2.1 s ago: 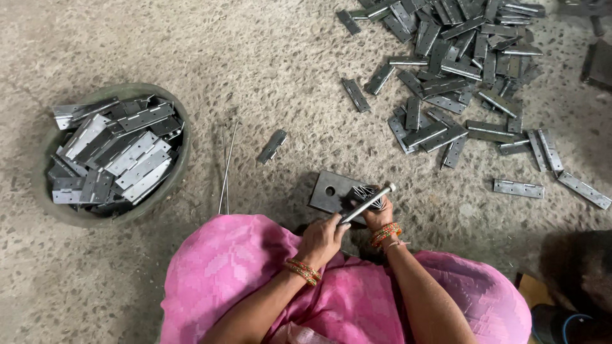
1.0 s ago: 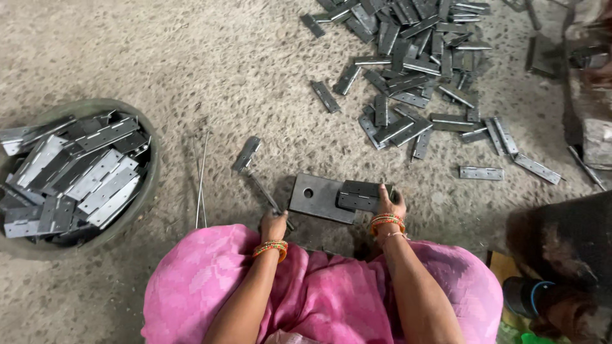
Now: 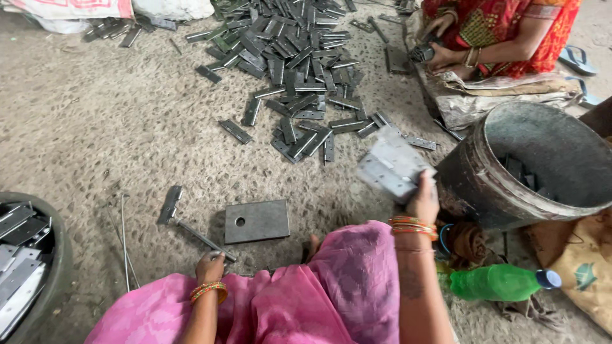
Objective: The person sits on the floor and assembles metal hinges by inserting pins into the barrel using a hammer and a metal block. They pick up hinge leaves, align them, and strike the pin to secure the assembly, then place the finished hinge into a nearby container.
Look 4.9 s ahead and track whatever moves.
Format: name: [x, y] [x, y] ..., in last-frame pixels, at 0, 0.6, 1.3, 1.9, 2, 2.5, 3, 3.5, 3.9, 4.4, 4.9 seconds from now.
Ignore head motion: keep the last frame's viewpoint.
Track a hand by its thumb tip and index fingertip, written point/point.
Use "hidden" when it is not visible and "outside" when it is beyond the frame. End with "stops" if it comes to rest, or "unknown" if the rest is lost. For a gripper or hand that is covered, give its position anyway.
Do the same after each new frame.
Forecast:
long bent wire hook: [124, 247] [124, 247] [124, 247] [124, 247] [124, 247] [134, 223] [157, 212] [304, 181] [310, 180] [308, 166] [367, 174]
left hand: [226, 245]/[226, 247] [232, 248]/[227, 249] [235, 245]/[231, 243] [241, 226]/[238, 223] [236, 218]/[232, 217] [139, 229]/[119, 237] [157, 203]/[159, 209] [284, 211]/[277, 199] [266, 230]/[273, 204] [290, 199]/[294, 178] [347, 179]/[358, 173]
right hand: [434, 170]/[420, 175] [579, 118]/[594, 114] [304, 187]/[302, 182] [307, 176]/[306, 173] [306, 174]/[304, 171] [305, 174]/[303, 171] [295, 185]/[294, 184] [289, 186]/[286, 193] [293, 184]/[296, 189] [301, 158]/[312, 152] [314, 151]/[318, 149]

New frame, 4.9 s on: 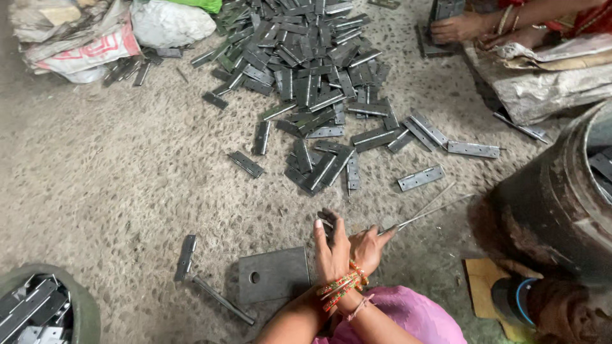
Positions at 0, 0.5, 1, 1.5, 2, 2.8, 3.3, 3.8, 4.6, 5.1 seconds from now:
long bent wire hook: [406, 222] [297, 220] [383, 187] [435, 171] [310, 214] [389, 133] [286, 215] [282, 196] [321, 157] [286, 235]
light steel hinge: [420, 178] [420, 178] [420, 178] [420, 178] [351, 191] [353, 212] [353, 212] hidden hidden hidden
light steel hinge: [473, 150] [473, 150] [473, 150] [470, 147] [417, 123] [417, 123] [381, 183] [382, 190] stops
left hand: [376, 240]/[391, 228] [272, 245]/[287, 229] [356, 215]/[359, 207] [409, 193]/[421, 176] [274, 240]/[288, 222] [370, 145]/[372, 141] [262, 244]/[274, 220] [260, 235]/[261, 212] [296, 179]/[310, 164] [246, 278]/[253, 252]
right hand: [318, 223]/[326, 212] [315, 225]/[321, 215] [369, 216]/[366, 200] [426, 205]/[418, 189] [379, 215]/[373, 200] [411, 203]/[402, 189] [399, 210]/[393, 196] [352, 210]/[343, 203] [364, 203]/[356, 194] [349, 209]/[342, 201]

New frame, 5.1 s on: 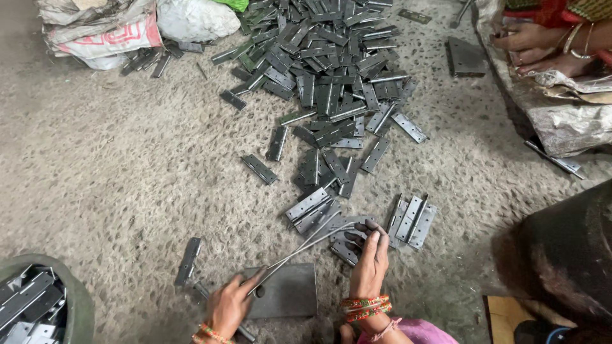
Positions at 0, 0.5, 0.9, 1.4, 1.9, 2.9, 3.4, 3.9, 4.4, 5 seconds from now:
long bent wire hook: [298, 250] [317, 129] [332, 130] [298, 233] [300, 118] [257, 241] [300, 171] [334, 148] [294, 235] [277, 135]
left hand: [253, 294]/[263, 267] [304, 153]/[307, 140] [325, 169]/[325, 143] [264, 276]/[277, 248] [292, 146]/[292, 132] [231, 295]/[230, 262] [284, 213]/[284, 186] [316, 183]/[324, 159] [254, 281]/[267, 250] [272, 166]/[267, 161]
right hand: [376, 235]/[367, 224] [372, 232]/[362, 221] [372, 229]/[361, 220] [366, 236]/[358, 227] [366, 232]/[356, 223] [344, 236]/[339, 230] [346, 234]/[338, 228] [350, 227]/[342, 222] [352, 233]/[346, 229] [348, 230]/[339, 224]

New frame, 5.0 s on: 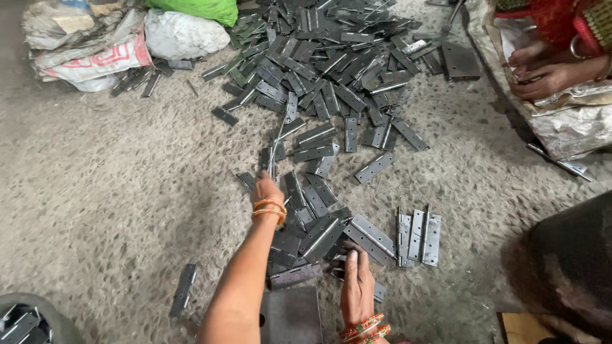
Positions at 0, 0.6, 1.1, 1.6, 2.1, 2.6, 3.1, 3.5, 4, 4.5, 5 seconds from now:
long bent wire hook: [274, 151] [278, 248] [249, 192] [244, 202] [211, 276] [319, 158] [253, 213] [244, 255] [384, 151] [307, 213] [327, 227]
dark folded hinge: [249, 183] [249, 183] [249, 183] [249, 183] [250, 214] [254, 208] [254, 208] hidden hidden hidden hidden
left hand: [270, 183]/[264, 178] [253, 310]/[254, 273] [249, 222]/[240, 203] [229, 245]/[228, 220] [195, 333]/[187, 299] [306, 193]/[304, 171] [240, 256]/[235, 231] [229, 309]/[222, 279] [362, 172]/[360, 165] [285, 254]/[288, 225] [301, 271]/[300, 242]
right hand: [356, 253]/[345, 246] [351, 259]/[344, 252] [353, 257]/[345, 251] [350, 256]/[340, 249] [340, 264]/[334, 257] [347, 255]/[339, 248] [345, 256]/[339, 250] [343, 262]/[336, 256] [371, 253]/[362, 242] [365, 256]/[357, 245] [356, 261]/[349, 250]

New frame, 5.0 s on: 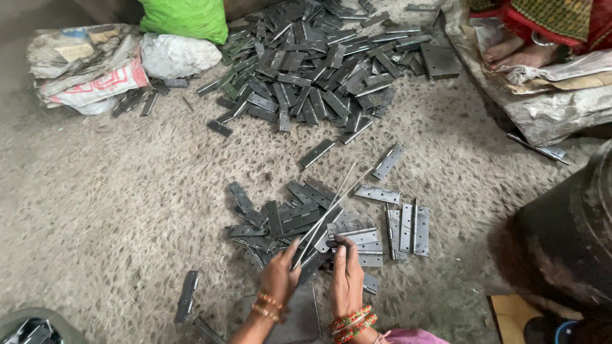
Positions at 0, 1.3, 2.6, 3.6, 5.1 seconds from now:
long bent wire hook: [320, 223] [289, 188] [213, 265] outside [168, 317]
left hand: [298, 266]/[296, 238] [285, 219]/[278, 198] [200, 307]/[196, 282] outside [177, 292]/[176, 285]
right hand: [344, 248]/[338, 239] [349, 243]/[341, 236] [371, 243]/[365, 241] [323, 322]/[332, 310] unknown

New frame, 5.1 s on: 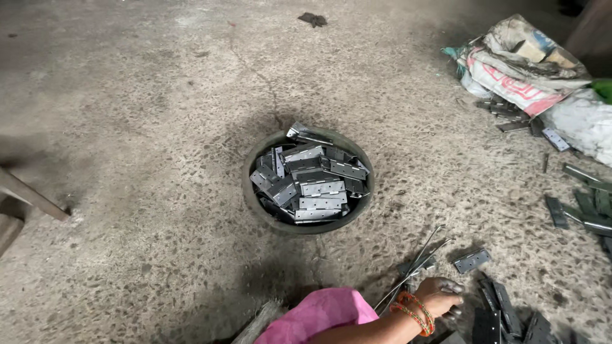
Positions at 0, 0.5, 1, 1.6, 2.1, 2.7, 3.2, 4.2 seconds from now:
left hand: [464, 297]/[465, 290] [454, 301]/[456, 294] [414, 302]/[417, 297] [410, 314]/[416, 311] [430, 316]/[437, 314] [448, 322]/[453, 321] [451, 325]/[457, 325] outside

